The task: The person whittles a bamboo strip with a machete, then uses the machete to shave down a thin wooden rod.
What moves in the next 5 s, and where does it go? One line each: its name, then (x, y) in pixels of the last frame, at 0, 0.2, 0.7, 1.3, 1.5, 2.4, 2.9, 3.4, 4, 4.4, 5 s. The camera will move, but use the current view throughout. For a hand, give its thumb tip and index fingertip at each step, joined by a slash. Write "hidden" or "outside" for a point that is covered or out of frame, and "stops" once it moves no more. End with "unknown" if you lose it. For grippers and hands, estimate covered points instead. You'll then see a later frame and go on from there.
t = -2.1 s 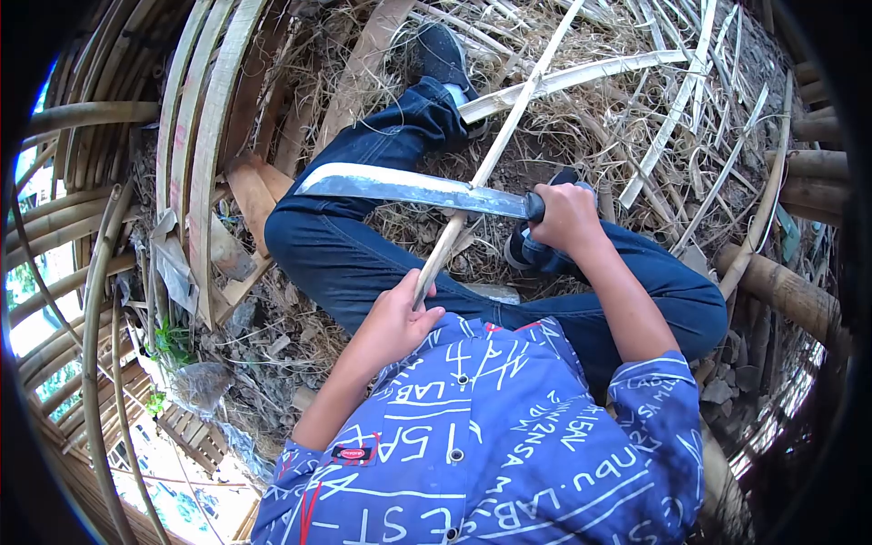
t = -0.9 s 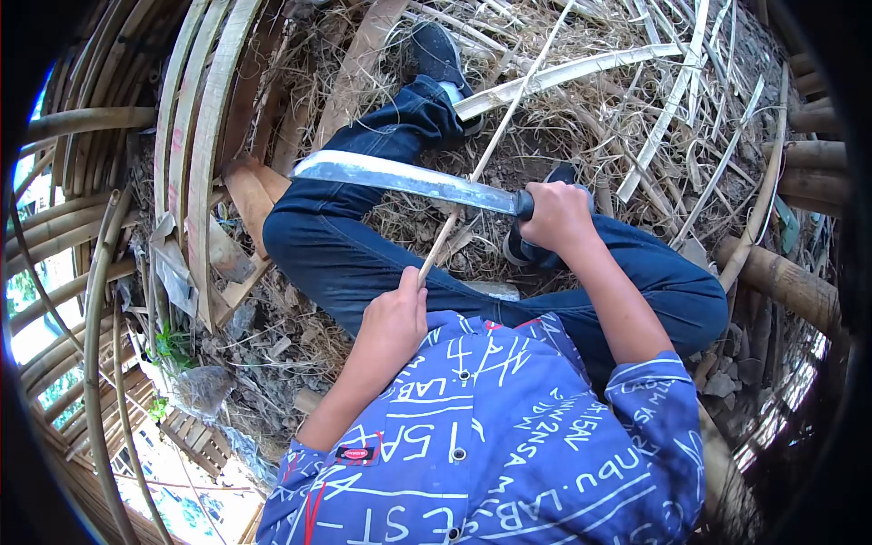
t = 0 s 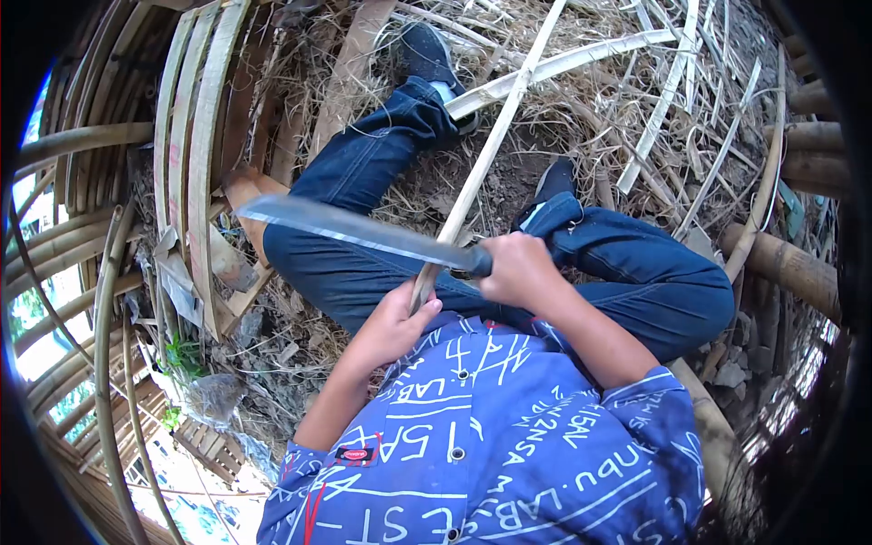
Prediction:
machete with black handle: (388, 240) (399, 229) (503, 100) (408, 228) (442, 173) (411, 194) (497, 114) (404, 232) (496, 101) (449, 148) (473, 128)
left hand: (438, 298)/(430, 295) (446, 310)/(433, 301) (441, 328)/(429, 316) (432, 293)/(424, 295) (431, 294)/(427, 293) (423, 292)/(415, 289) (422, 307)/(413, 304) (422, 292)/(414, 290) (418, 306)/(409, 304) (430, 295)/(428, 299) (435, 304)/(435, 306)
right hand: (487, 267)/(489, 255) (497, 256)/(501, 242) (572, 162)/(579, 154) (508, 251)/(514, 241) (535, 212)/(539, 199) (513, 237)/(514, 225) (571, 175)/(580, 167) (504, 260)/(506, 246) (565, 170)/(571, 162) (537, 210)/(539, 201) (558, 177)/(563, 170)

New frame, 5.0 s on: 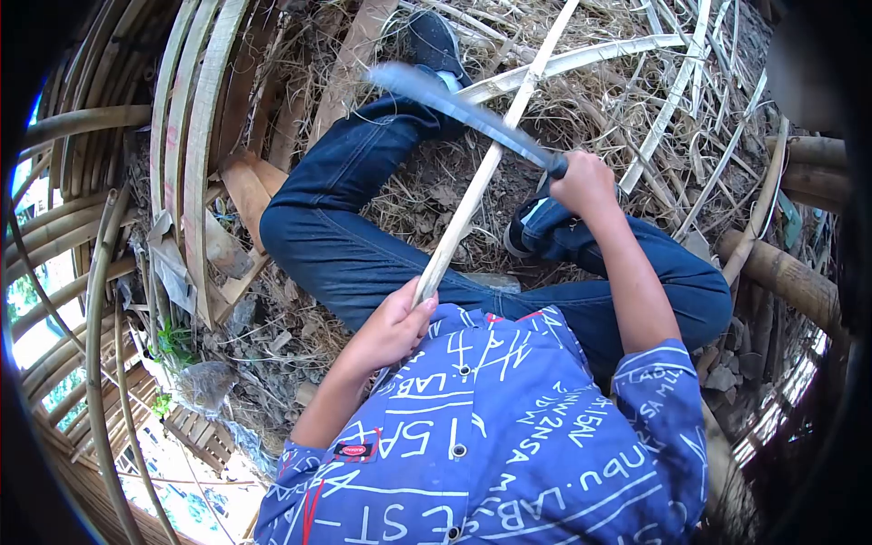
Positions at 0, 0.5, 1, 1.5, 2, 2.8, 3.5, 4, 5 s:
machete with black handle: (480, 120) (420, 197) (472, 131) (445, 159) (463, 141) (407, 210) (509, 74) (397, 224) (508, 64)
long thin bamboo strip: (493, 157) (497, 147) (494, 159) (496, 141) (496, 140) (485, 146) (494, 140) (478, 144) (491, 146)
left hand: (437, 296)/(437, 299) (438, 289)/(438, 292) (439, 299)/(437, 303) (434, 283)/(429, 284) (435, 288)/(429, 289) (426, 277)/(419, 276) (422, 295)/(414, 291) (420, 272)/(411, 259) (427, 296)/(421, 293)
right hand: (563, 173)/(568, 167) (523, 236)/(527, 227) (561, 180)/(563, 171) (536, 221)/(537, 212) (549, 189)/(555, 178) (508, 251)/(512, 234) (577, 143)/(584, 137) (496, 257)/(500, 241) (563, 132)/(570, 128)

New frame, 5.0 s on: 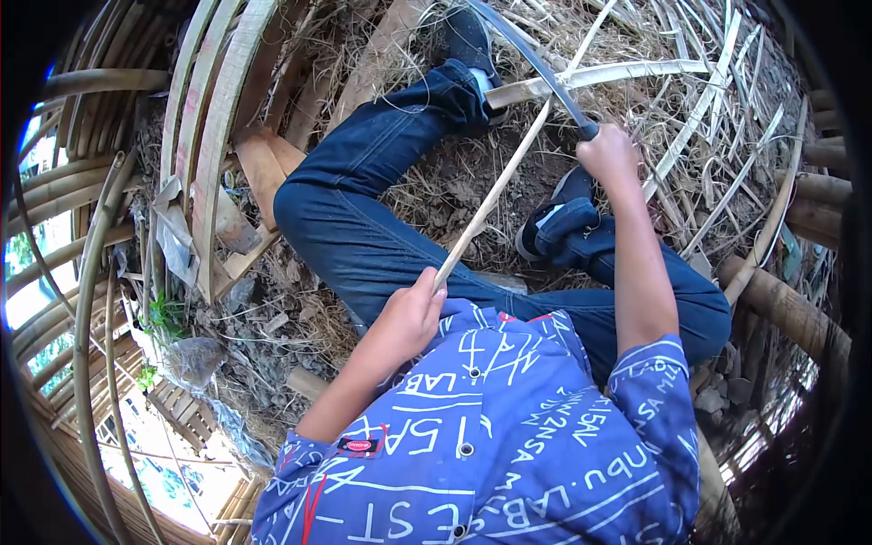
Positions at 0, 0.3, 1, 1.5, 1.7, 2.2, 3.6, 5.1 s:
machete with black handle: (542, 69) (441, 164) (545, 102) (466, 158) (430, 203) (510, 117) (585, 83) (520, 100)
long thin bamboo strip: (523, 147) (524, 144) (524, 154) (524, 151) (529, 156) (528, 170) (520, 170) (517, 163)
left hand: (445, 288)/(438, 285) (452, 276)/(453, 279) (447, 286)/(448, 292) (462, 290)/(440, 299) (466, 285)/(449, 288) (454, 297)/(446, 295) (435, 326)/(443, 316) (425, 307)/(407, 307)
right hand: (589, 143)/(595, 139) (527, 229)/(529, 221) (574, 178)/(577, 179) (518, 252)/(523, 251) (517, 267)/(522, 260) (576, 187)/(581, 180) (620, 148)/(628, 146) (599, 158)/(604, 150)

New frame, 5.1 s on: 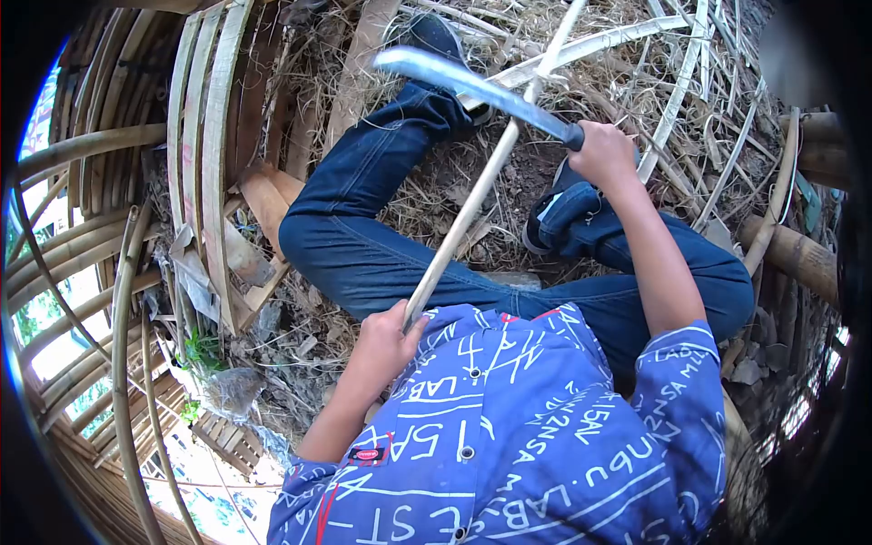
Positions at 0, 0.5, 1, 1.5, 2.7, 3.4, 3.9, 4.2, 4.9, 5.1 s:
machete with black handle: (493, 95) (570, 61) (561, 51) (472, 138) (531, 89) (677, 47) (674, 52) (723, 34) (689, 28) (666, 46)
long thin bamboo strip: (496, 161) (509, 165) (513, 138) (512, 125) (527, 142) (533, 169) (521, 177) (476, 183) (485, 68) (518, 36)
left hand: (426, 317)/(409, 319) (412, 340)/(397, 342) (394, 326)/(380, 330) (393, 316)/(379, 320) (386, 317)/(375, 321) (330, 343)/(330, 340) (323, 351)/(321, 347) (314, 369)/(310, 367) (354, 317)/(354, 330) (388, 276)/(391, 299)
right hand: (584, 139)/(590, 130) (620, 121)/(623, 115) (620, 128)/(621, 119) (575, 178)/(576, 162) (622, 149)/(628, 139) (714, 114)/(721, 116) (723, 112)/(733, 115) (746, 113)/(751, 121) (703, 140)/(708, 149) (661, 153)/(664, 157)

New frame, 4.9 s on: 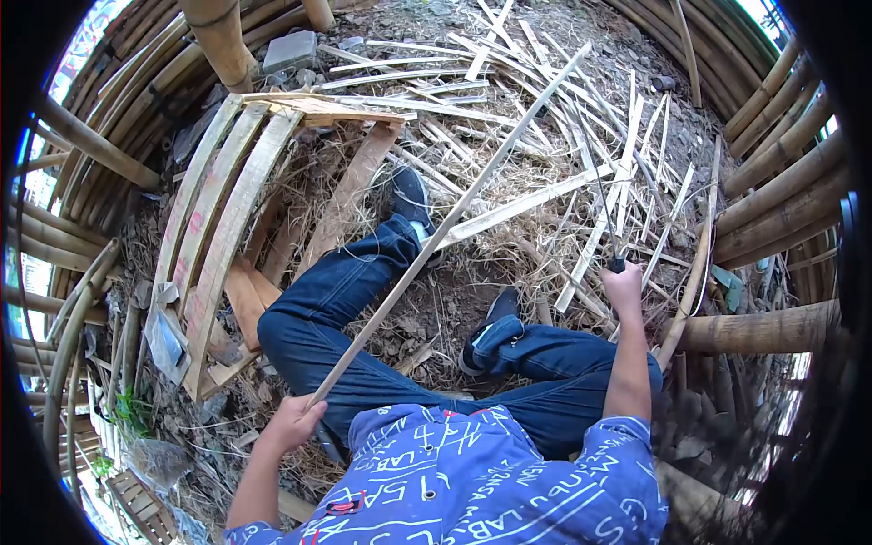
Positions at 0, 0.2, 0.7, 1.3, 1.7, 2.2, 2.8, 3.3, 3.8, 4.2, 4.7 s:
machete with black handle: (599, 184) (578, 204) (512, 222) (467, 245) (503, 209) (401, 300) (373, 328) (374, 332) (356, 346) (391, 320) (462, 239)
long thin bamboo strip: (447, 225) (473, 204) (507, 222) (498, 218) (504, 216) (469, 210) (455, 266) (440, 276) (454, 272) (453, 281) (442, 293)
left hand: (323, 402)/(320, 414) (357, 371)/(357, 390) (360, 408)/(354, 415) (371, 414)/(363, 412) (377, 408)/(365, 408) (406, 377)/(386, 376) (419, 383)/(412, 380) (383, 379)/(399, 386) (422, 404)/(412, 391) (420, 396)/(413, 383) (403, 415)/(398, 398)
right hand: (605, 268)/(609, 274) (568, 284)/(571, 286) (566, 274)/(571, 267) (542, 283)/(549, 275) (568, 261)/(574, 255) (475, 341)/(482, 330) (444, 370)/(449, 363) (444, 375)/(448, 364) (436, 383)/(439, 370) (463, 359)/(468, 351) (506, 291)/(511, 283)

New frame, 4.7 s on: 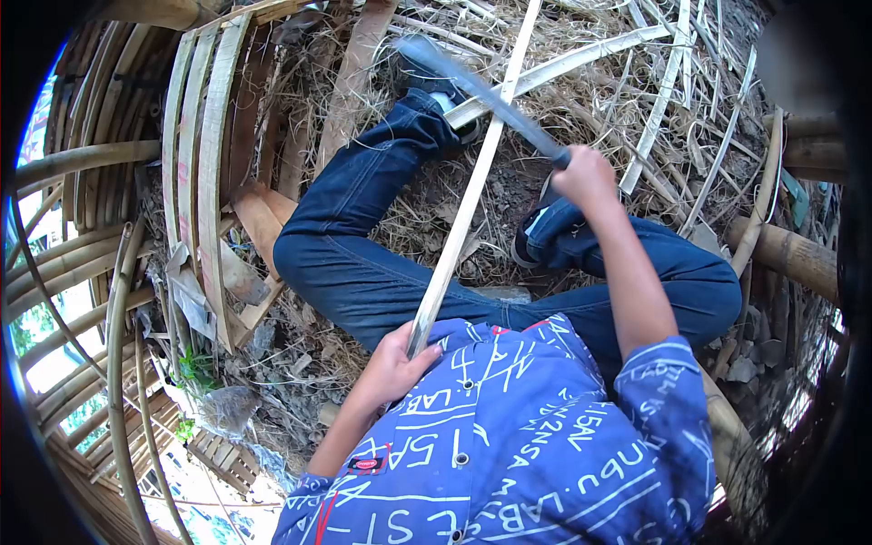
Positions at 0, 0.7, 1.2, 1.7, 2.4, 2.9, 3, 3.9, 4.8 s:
machete with black handle: (497, 106) (397, 240) (412, 179) (406, 175) (489, 96) (379, 274) (398, 212) (424, 170) (398, 250)
long thin bamboo strip: (478, 177) (471, 174) (464, 170) (458, 166) (458, 165) (458, 174) (455, 171) (462, 164) (460, 173)
left hand: (441, 341)/(436, 319) (446, 315)/(437, 311) (433, 316)/(427, 311) (426, 314)/(418, 310) (424, 329)/(407, 334) (432, 325)/(415, 333) (431, 326)/(415, 333) (434, 318)/(424, 301) (436, 319)/(425, 302)
right hand: (562, 168)/(566, 158) (499, 272)/(501, 261) (510, 211)/(516, 199) (504, 202)/(510, 187) (554, 163)/(555, 152) (489, 274)/(491, 256) (501, 245)/(506, 228) (522, 223)/(518, 210) (504, 270)/(502, 256)

